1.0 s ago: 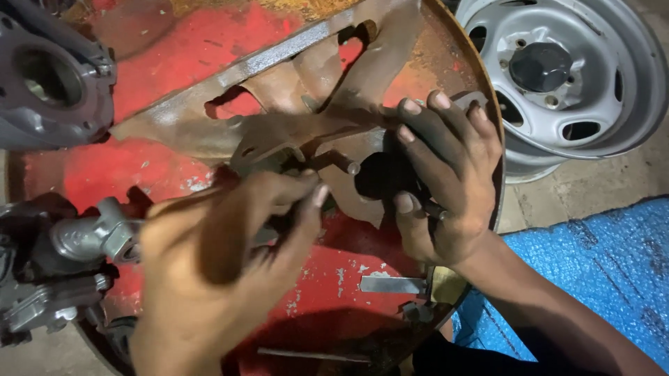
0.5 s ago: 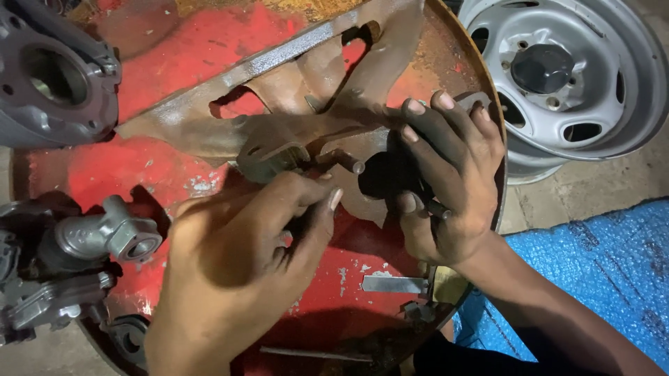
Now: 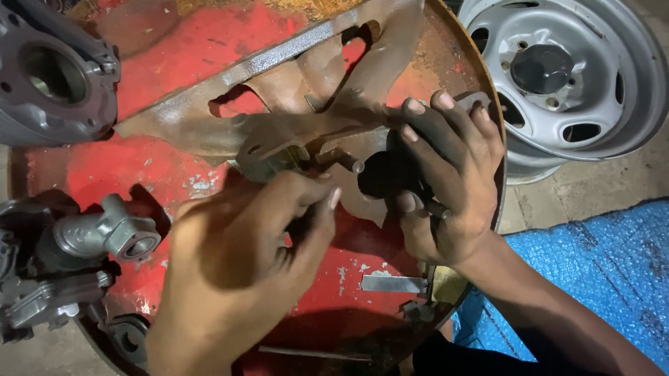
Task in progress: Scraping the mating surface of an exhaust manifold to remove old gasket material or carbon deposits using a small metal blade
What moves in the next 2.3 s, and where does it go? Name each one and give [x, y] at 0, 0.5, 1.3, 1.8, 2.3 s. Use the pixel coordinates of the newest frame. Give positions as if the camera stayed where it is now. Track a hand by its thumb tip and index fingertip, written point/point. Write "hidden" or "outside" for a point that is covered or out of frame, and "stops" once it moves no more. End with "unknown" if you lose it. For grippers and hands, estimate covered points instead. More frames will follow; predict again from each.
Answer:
small metal scraper blade: [325, 178] [318, 176] [343, 173] [329, 171] [320, 173]
left hand: [326, 202]/[321, 198] [318, 198]/[315, 187] [334, 199]/[349, 186] [328, 189]/[331, 180] [318, 188]/[312, 196]
right hand: [414, 195]/[407, 131] [416, 195]/[409, 133] [591, 340]/[519, 205] unknown

